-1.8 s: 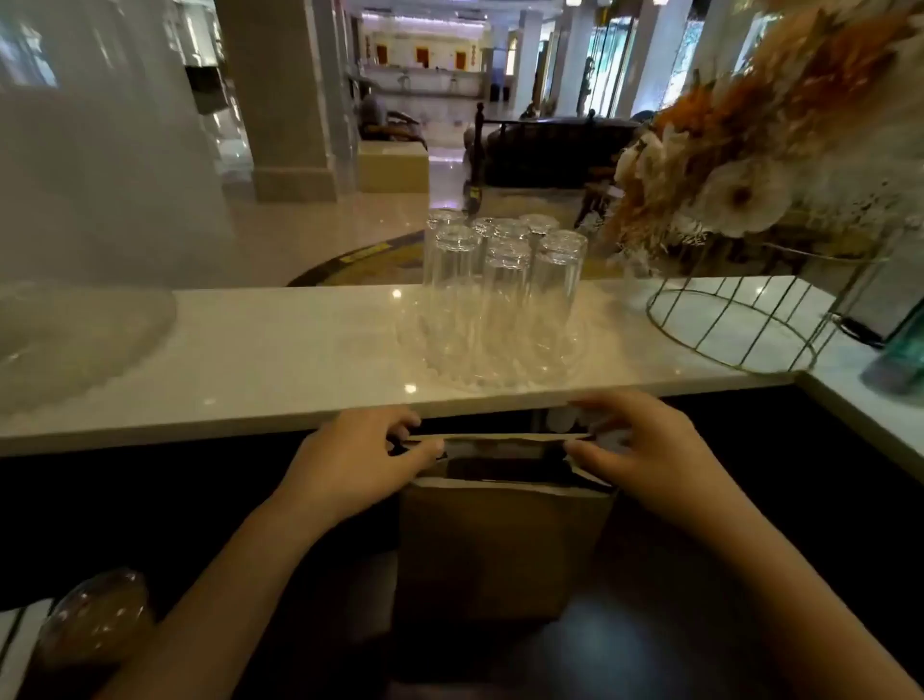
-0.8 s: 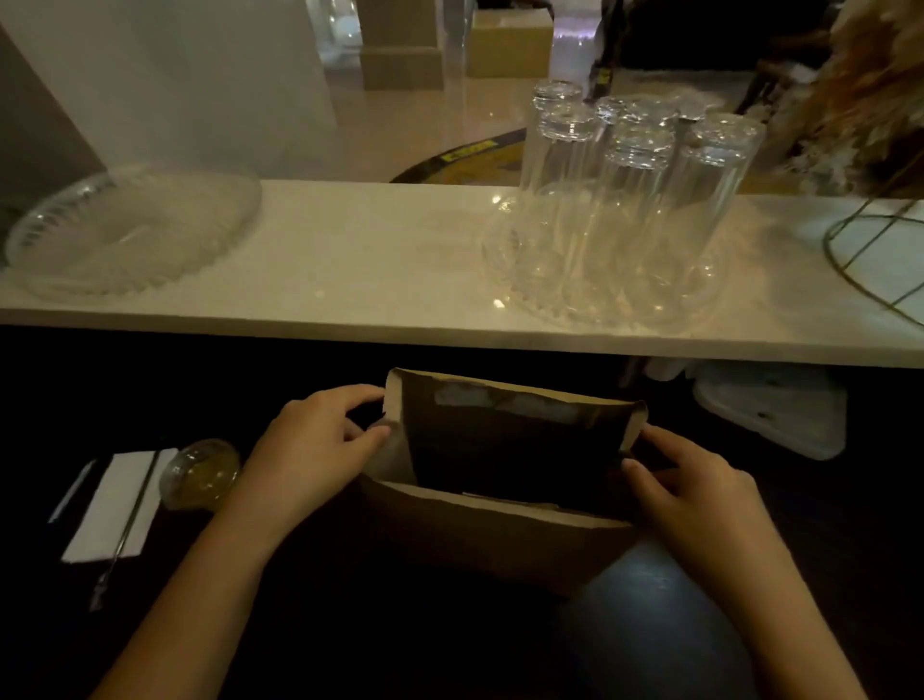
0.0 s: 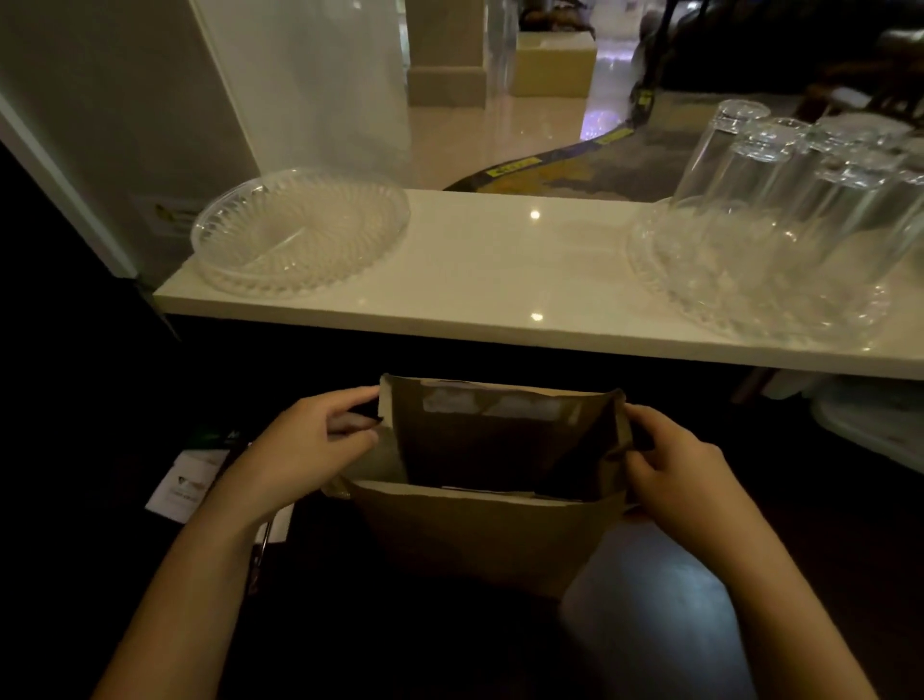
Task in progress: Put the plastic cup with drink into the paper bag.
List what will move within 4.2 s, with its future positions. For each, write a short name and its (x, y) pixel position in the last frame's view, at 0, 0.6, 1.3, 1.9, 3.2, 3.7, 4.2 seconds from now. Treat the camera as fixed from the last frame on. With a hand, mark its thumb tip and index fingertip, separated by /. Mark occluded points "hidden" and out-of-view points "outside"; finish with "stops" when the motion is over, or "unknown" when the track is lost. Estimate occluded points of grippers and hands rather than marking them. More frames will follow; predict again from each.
brown paper bag: (491, 494) (463, 477) (477, 480) (475, 481) (481, 476) (502, 477) (482, 488)
plastic cup with orange drink: (353, 471) (353, 471) (352, 481) (271, 387) (506, 441) hidden hidden
left hand: (374, 430)/(388, 376) (348, 501)/(372, 427) (340, 506)/(374, 442) (273, 427)/(299, 339) (508, 468)/(543, 423) unknown
right hand: (624, 445)/(594, 406) (597, 428)/(568, 377) (611, 430)/(581, 378) (606, 431)/(578, 377) (604, 439)/(582, 398) (606, 446)/(601, 409) (608, 453)/(594, 414)

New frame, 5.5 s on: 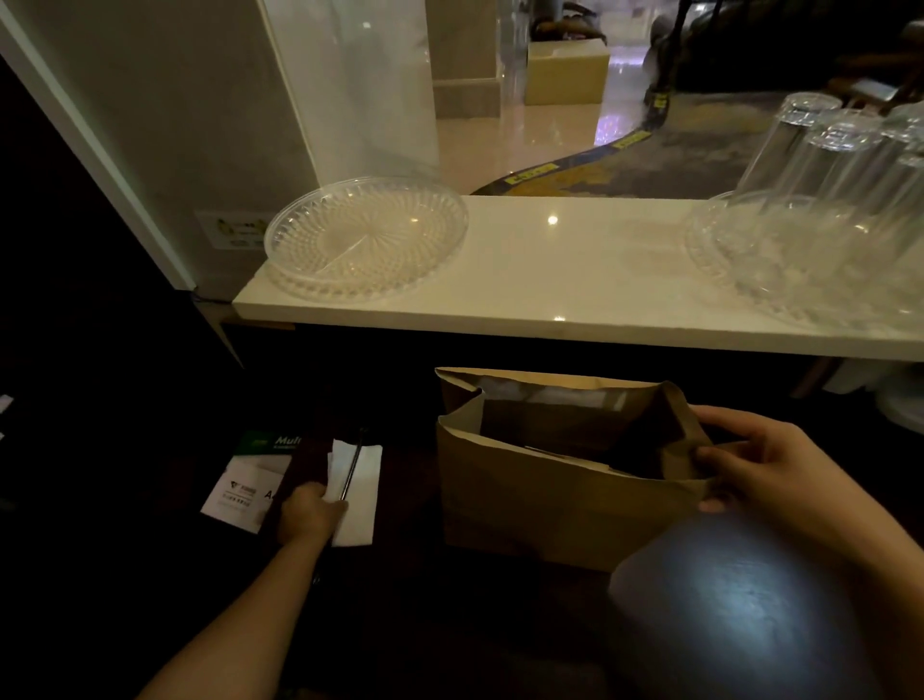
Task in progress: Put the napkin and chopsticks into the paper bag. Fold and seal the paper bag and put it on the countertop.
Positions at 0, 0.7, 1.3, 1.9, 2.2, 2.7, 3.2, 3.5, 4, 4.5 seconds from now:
white napkin and chopsticks: (352, 494) (676, 377) (608, 420) (565, 447) (565, 447) hidden hidden hidden hidden hidden
left hand: (343, 506)/(332, 508) (622, 389)/(632, 382) (561, 441)/(576, 426) (455, 473)/(439, 422) (470, 499)/(463, 445) (480, 481)/(468, 434) (467, 407)/(481, 396) (467, 379)/(488, 375) (463, 395)/(483, 396) (647, 403)/(627, 410)
right hand: (694, 452)/(663, 408) (695, 447)/(672, 426) (696, 448)/(670, 400) (707, 426)/(689, 395) (635, 562)/(652, 504) (596, 506)/(609, 465) (636, 433)/(629, 427) (650, 403)/(635, 382) (633, 395)/(629, 403) (636, 409)/(645, 412)

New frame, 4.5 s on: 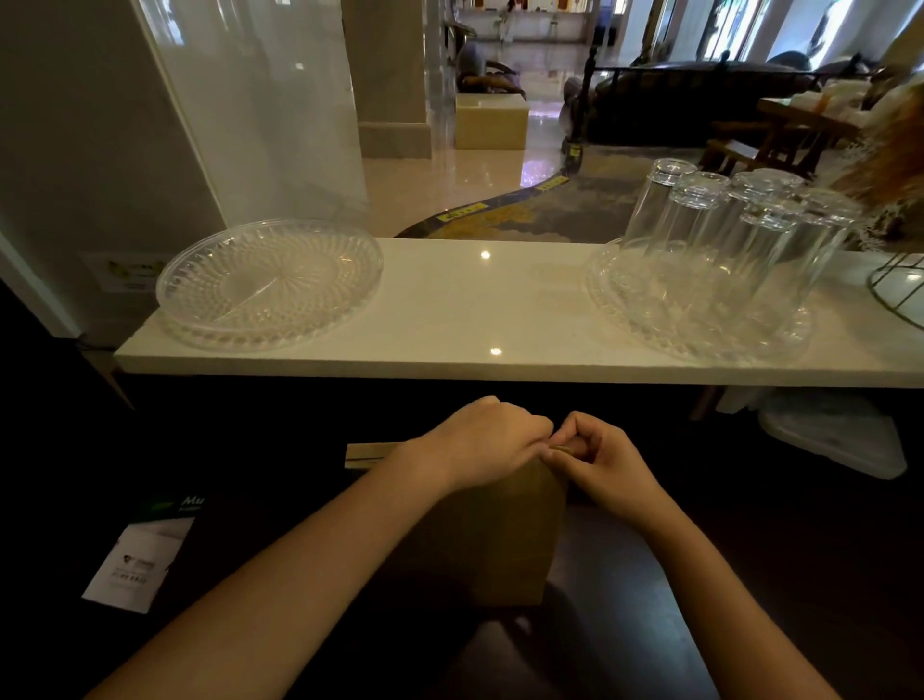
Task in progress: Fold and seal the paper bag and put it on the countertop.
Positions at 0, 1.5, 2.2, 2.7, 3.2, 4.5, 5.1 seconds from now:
brown paper bag: (469, 525) (458, 525) (459, 521) (459, 522) (459, 492) (512, 213) (511, 220)
left hand: (550, 442)/(533, 449) (382, 453)/(362, 460) (368, 451)/(373, 439) (375, 519)/(345, 464) (373, 486)/(356, 426) (424, 178)/(405, 123) (428, 191)/(405, 139)
right hand: (540, 449)/(547, 451) (541, 453)/(555, 459) (545, 453)/(551, 449) (544, 510)/(542, 475) (556, 491)/(548, 451) (607, 207)/(606, 171) (599, 216)/(603, 180)

